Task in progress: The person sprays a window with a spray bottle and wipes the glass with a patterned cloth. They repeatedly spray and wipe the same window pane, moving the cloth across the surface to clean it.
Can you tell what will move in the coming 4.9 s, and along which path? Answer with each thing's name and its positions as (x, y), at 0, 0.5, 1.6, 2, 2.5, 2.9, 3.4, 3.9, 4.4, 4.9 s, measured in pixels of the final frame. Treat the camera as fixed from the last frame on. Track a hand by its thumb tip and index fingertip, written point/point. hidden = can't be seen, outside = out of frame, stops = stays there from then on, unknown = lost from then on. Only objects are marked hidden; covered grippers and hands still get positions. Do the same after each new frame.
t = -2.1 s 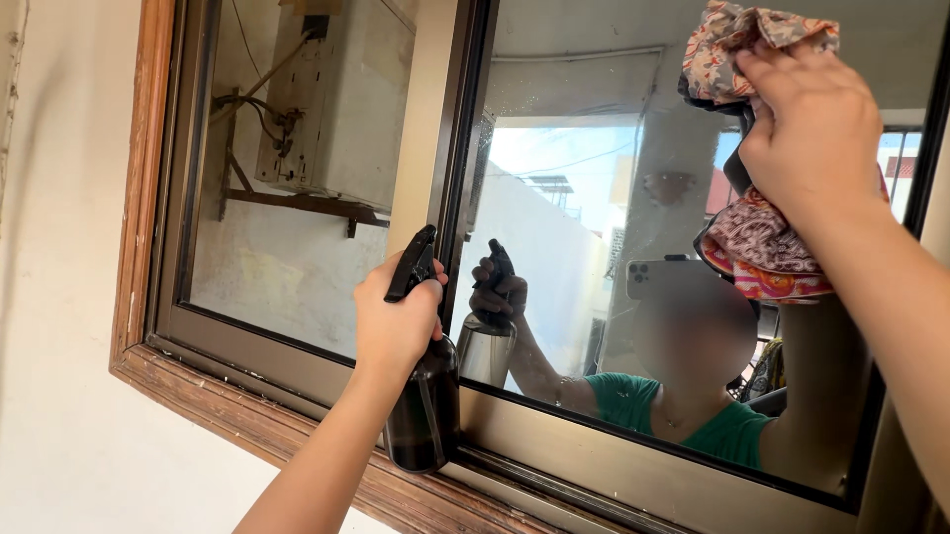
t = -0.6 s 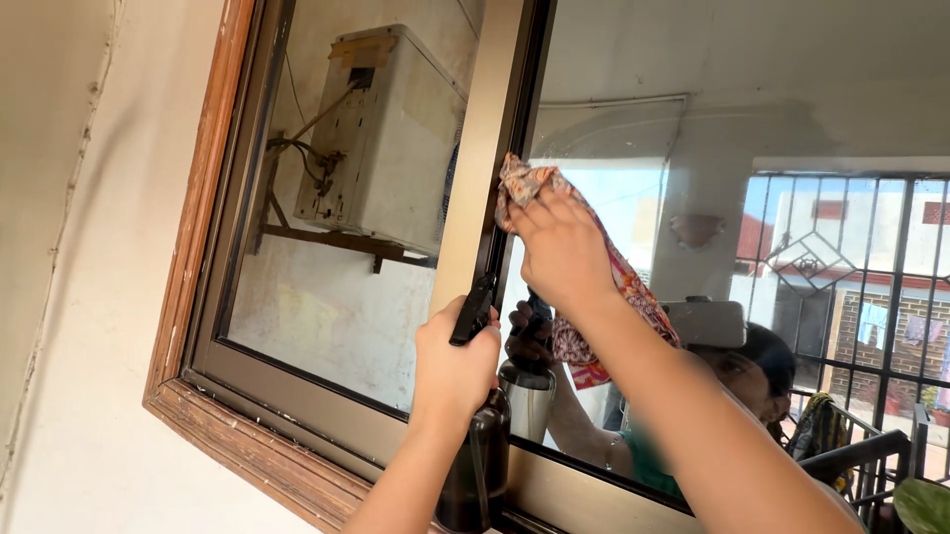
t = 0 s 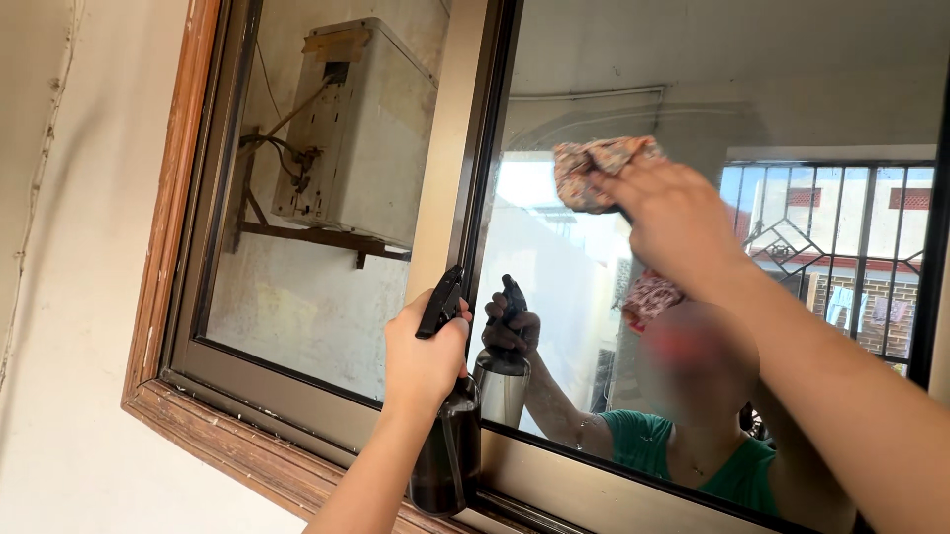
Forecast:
dark spray bottle: (448, 408) (450, 404) (441, 409) (438, 390) (459, 321) (440, 283) (453, 265) (415, 298) (429, 330) (411, 337)
patterned cloth: (631, 208) (771, 142) (604, 187) (674, 200) (676, 179) (676, 144) (620, 123) (549, 158) (529, 258) (587, 255)
left hand: (453, 323)/(465, 317) (456, 326)/(469, 318) (448, 328)/(461, 318) (458, 296)/(462, 294) (473, 216)/(480, 219) (451, 176)/(464, 180) (480, 148)/(485, 167) (441, 172)/(447, 173) (449, 209)/(460, 219) (438, 206)/(449, 220)
right hand: (640, 209)/(600, 176) (779, 127)/(774, 88) (580, 178)/(556, 152) (675, 188)/(657, 148) (660, 154)/(659, 110) (651, 113)/(669, 68) (588, 84)/(604, 43) (502, 132)/(506, 99) (470, 234)/(469, 210) (555, 236)/(538, 211)

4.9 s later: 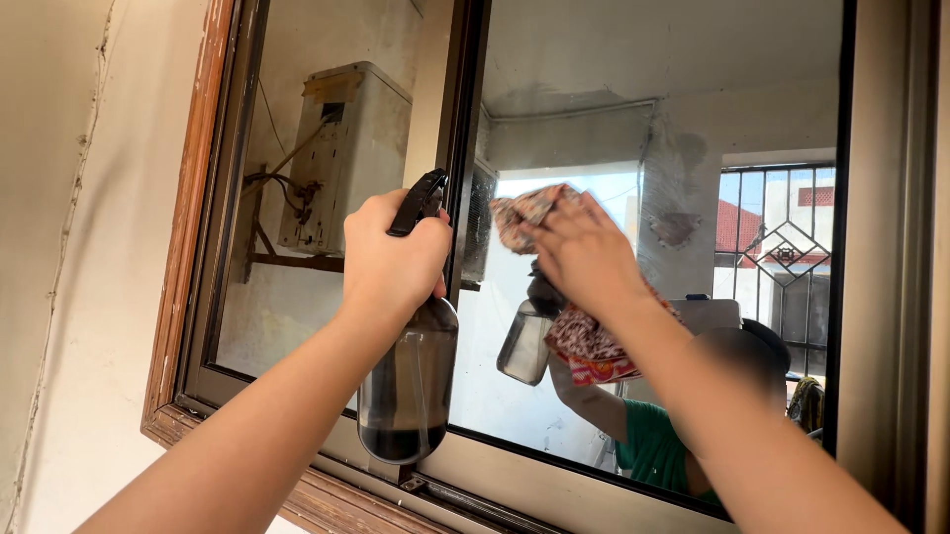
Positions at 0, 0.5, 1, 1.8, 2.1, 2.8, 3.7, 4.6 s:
dark spray bottle: (414, 334) (450, 336) (474, 301) (513, 255) (484, 244) (463, 272) (431, 265) (476, 274)
patterned cloth: (572, 264) (734, 183) (776, 180) (758, 157) (719, 143) (553, 184) (563, 125) (776, 100)
left hand: (435, 222)/(445, 234) (472, 236)/(481, 241) (504, 207)/(508, 209) (531, 158)/(546, 159) (501, 153)/(509, 159) (476, 174)/(485, 182) (446, 162)/(456, 169) (496, 177)/(508, 179)
right hand: (542, 248)/(526, 227) (719, 165)/(714, 141) (761, 155)/(765, 128) (729, 120)/(757, 74) (685, 107)/(717, 63) (511, 161)/(514, 127) (534, 99)/(528, 70) (756, 58)/(765, 19)

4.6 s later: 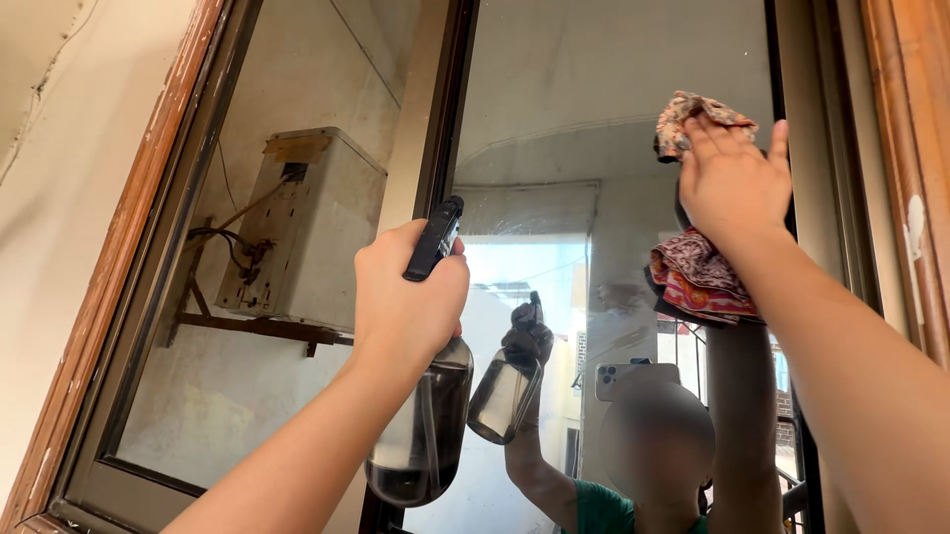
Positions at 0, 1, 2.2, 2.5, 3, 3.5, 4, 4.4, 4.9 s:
dark spray bottle: (426, 371) (429, 314) (408, 314) (413, 325) (429, 328) (431, 317) (425, 298) (425, 270) (418, 268)
patterned cloth: (712, 193) (684, 170) (513, 244) (598, 216) (712, 240) (709, 242) (685, 200) (632, 154) (558, 156)
left hand: (451, 262)/(463, 264) (451, 214)/(461, 211) (439, 207)/(447, 221) (436, 220)/(454, 226) (456, 211)/(458, 231) (453, 213)/(459, 224) (443, 194)/(455, 199) (456, 171)/(456, 184) (444, 171)/(452, 183)
right hand: (692, 155)/(696, 123) (652, 124)/(669, 92) (456, 207)/(457, 193) (586, 187)/(588, 162) (691, 150)/(699, 145) (667, 193)/(690, 148) (648, 136)/(668, 103) (596, 101)/(616, 68) (508, 110)/(516, 76)

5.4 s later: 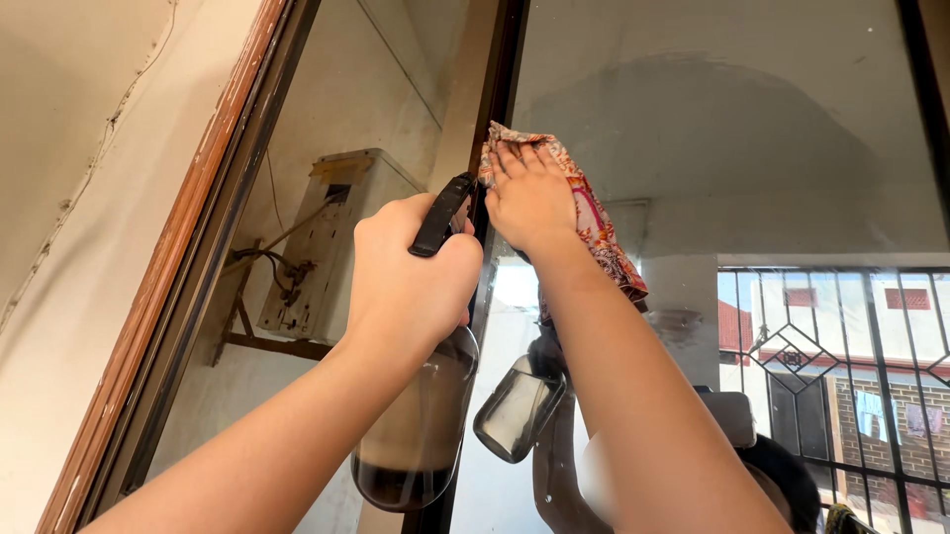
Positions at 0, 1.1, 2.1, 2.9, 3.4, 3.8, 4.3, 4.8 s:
dark spray bottle: (426, 360) (486, 477) outside outside outside outside outside outside
patterned cloth: (557, 211) (767, 253) (710, 283) (622, 283) (549, 330) (544, 374) (672, 396) (855, 398)
left hand: (455, 245)/(470, 251) (520, 317)/(522, 346) (449, 413)/(463, 407) (412, 497)/(427, 467) (398, 495)/(415, 464) (393, 502)/(410, 467) (379, 501)/(399, 472) (389, 507)/(407, 481)
right hand: (493, 189)/(495, 151) (722, 220)/(713, 168) (663, 257)/(695, 207) (575, 261)/(591, 211) (495, 312)/(503, 260) (480, 371)/(475, 316) (623, 371)/(601, 310) (822, 374)/(821, 312)

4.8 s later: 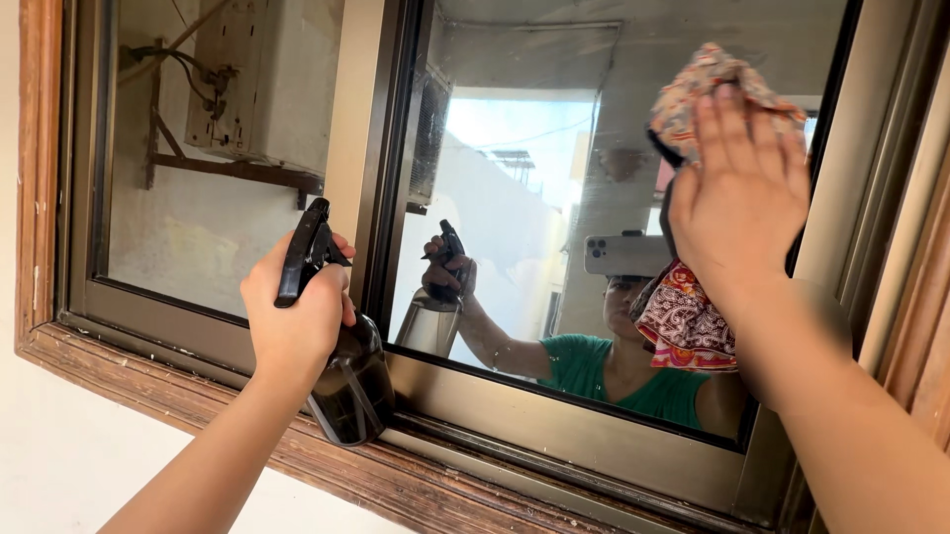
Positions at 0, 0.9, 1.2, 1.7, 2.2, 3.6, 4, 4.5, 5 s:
dark spray bottle: (347, 347) (358, 342) (357, 340) (346, 354) (339, 362) (354, 350) (351, 350) (346, 358) (322, 363)
patterned cloth: (715, 185) (573, 192) (514, 200) (462, 271) (496, 306) (639, 300) (531, 288) (464, 313) (484, 368)
left hand: (331, 270)/(346, 254) (346, 271)/(362, 252) (347, 272)/(361, 251) (335, 281)/(351, 259) (326, 289)/(343, 268) (345, 276)/(361, 256) (343, 276)/(359, 256) (340, 283)/(356, 262) (309, 290)/(330, 267)
right hand: (697, 167)/(712, 110) (540, 173)/(566, 115) (480, 182)/(494, 124) (415, 262)/(409, 211) (458, 299)/(440, 247) (599, 281)/(624, 220) (496, 267)/(511, 206) (417, 300)/(413, 253) (430, 374)/(410, 344)

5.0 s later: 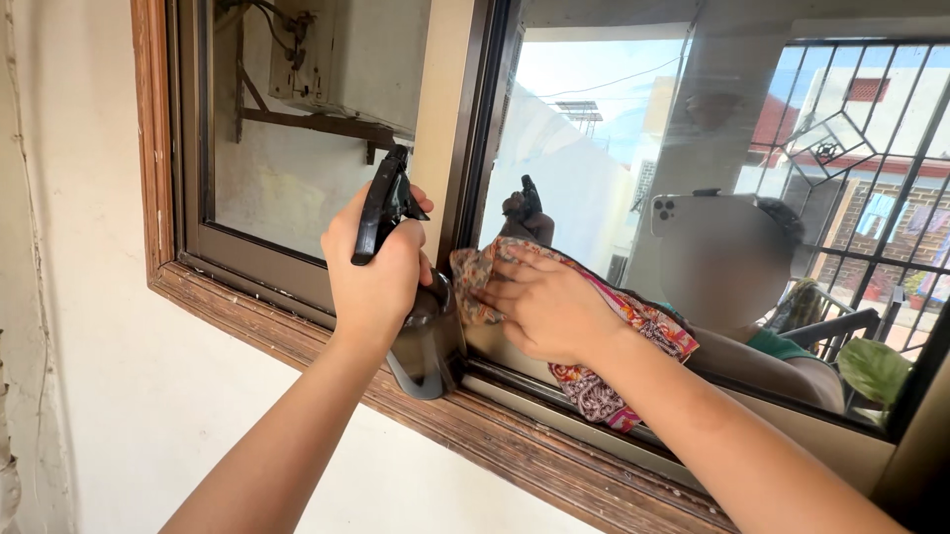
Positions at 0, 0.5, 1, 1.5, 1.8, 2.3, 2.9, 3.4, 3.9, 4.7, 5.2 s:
dark spray bottle: (419, 300) (422, 312) (425, 336) (433, 372) (437, 368) (403, 365) (416, 333) (408, 316) (402, 312) (420, 286) (430, 274)
patterned cloth: (561, 316) (635, 347) (692, 363) (607, 330) (567, 314) (579, 269) (729, 144) (620, 172) (540, 253) (683, 94) (623, 111)
left hand: (406, 229)/(424, 207) (407, 237)/(422, 217) (444, 254)/(458, 245) (453, 296)/(468, 286) (456, 293)/(471, 281) (422, 282)/(439, 271) (436, 245)/(453, 233) (418, 226)/(440, 215) (417, 218)/(436, 207) (434, 190)/(455, 177) (441, 181)/(462, 170)
right hand: (507, 319)/(487, 289) (583, 355)/(553, 320) (627, 363)/(582, 323) (549, 338)/(520, 299) (506, 316)/(479, 282) (549, 251)/(518, 211) (709, 112)/(696, 52) (584, 148)/(591, 80) (486, 247)/(480, 202) (670, 66)/(662, 3) (579, 79)/(598, 15)

